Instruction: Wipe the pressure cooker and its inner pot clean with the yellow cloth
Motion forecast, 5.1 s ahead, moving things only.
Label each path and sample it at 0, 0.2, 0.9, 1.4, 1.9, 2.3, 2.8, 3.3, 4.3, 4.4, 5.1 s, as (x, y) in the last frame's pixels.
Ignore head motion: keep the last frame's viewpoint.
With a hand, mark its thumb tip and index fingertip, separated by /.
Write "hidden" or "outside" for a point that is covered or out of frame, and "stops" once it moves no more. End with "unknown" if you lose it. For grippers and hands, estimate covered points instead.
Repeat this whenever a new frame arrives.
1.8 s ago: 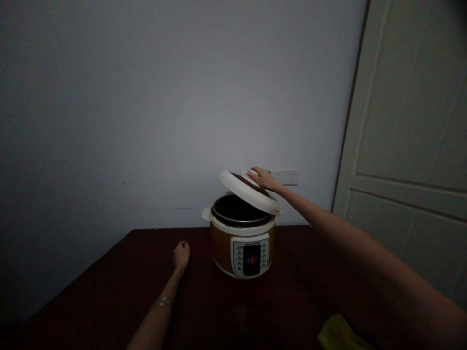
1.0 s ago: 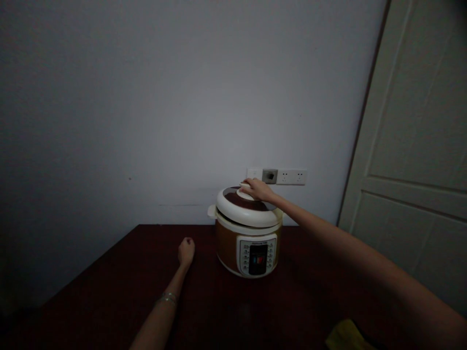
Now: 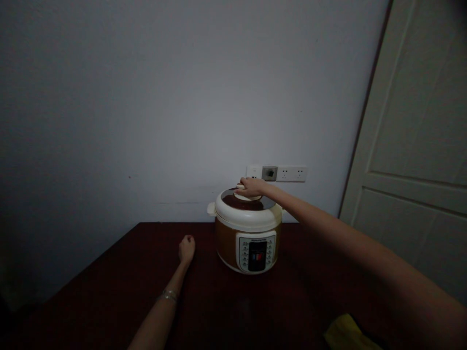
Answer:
left hand: (191, 238)/(193, 238) (191, 238)/(193, 238) (180, 204)/(185, 206) (256, 183)/(253, 181) (262, 187)/(254, 186) stops
right hand: (233, 192)/(241, 186) (231, 189)/(241, 185) (295, 172)/(284, 175) (317, 253)/(315, 250) (317, 251)/(316, 250) (317, 252)/(316, 250) (318, 252)/(317, 250) (318, 252)/(317, 249) (316, 250)/(316, 248) (316, 250)/(316, 248) (311, 242)/(311, 244)

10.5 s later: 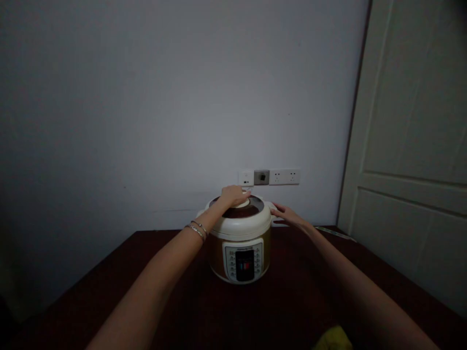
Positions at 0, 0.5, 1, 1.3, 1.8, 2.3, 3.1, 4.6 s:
yellow cloth: (335, 339) (335, 339) (335, 339) (335, 339) outside outside hidden hidden
left hand: (250, 193)/(240, 193) (251, 192)/(239, 191) (235, 183)/(233, 179) (201, 197)/(204, 193) (225, 240)/(228, 242) (248, 256)/(253, 264) (205, 210)/(204, 220) (204, 212)/(206, 216)
right hand: (269, 210)/(266, 204) (282, 236)/(283, 220) (333, 326)/(322, 297) (330, 334)/(316, 301) (333, 330)/(326, 329) (290, 336)/(289, 334) (279, 206)/(278, 211) (271, 206)/(272, 212)

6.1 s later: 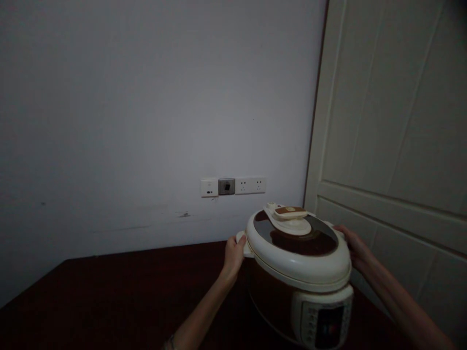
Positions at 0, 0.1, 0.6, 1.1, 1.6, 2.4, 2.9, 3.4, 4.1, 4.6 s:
left hand: (246, 233)/(246, 240) (248, 233)/(248, 239) (246, 235)/(246, 242) (189, 261)/(193, 266) (155, 319)/(155, 307) (161, 333)/(161, 309) (160, 333)/(161, 309) (161, 331)/(162, 308) (161, 331)/(161, 309) (197, 264)/(201, 262)
right hand: (331, 230)/(333, 236) (335, 232)/(338, 239) (337, 232)/(342, 244) (366, 252)/(363, 238) (194, 345)/(193, 327) (200, 343)/(199, 322) (201, 342)/(199, 321) (200, 343)/(199, 321) (200, 343)/(199, 321) outside/(209, 330)

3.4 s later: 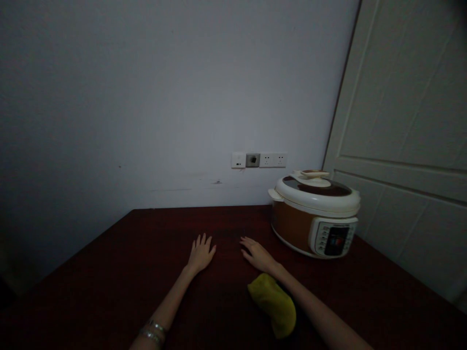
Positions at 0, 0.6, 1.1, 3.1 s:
left hand: (215, 246)/(211, 237) (214, 246)/(210, 237) (238, 207)/(238, 209) (272, 188)/(273, 193)
right hand: (243, 252)/(239, 244) (243, 251)/(239, 243) (280, 222)/(267, 214) unknown

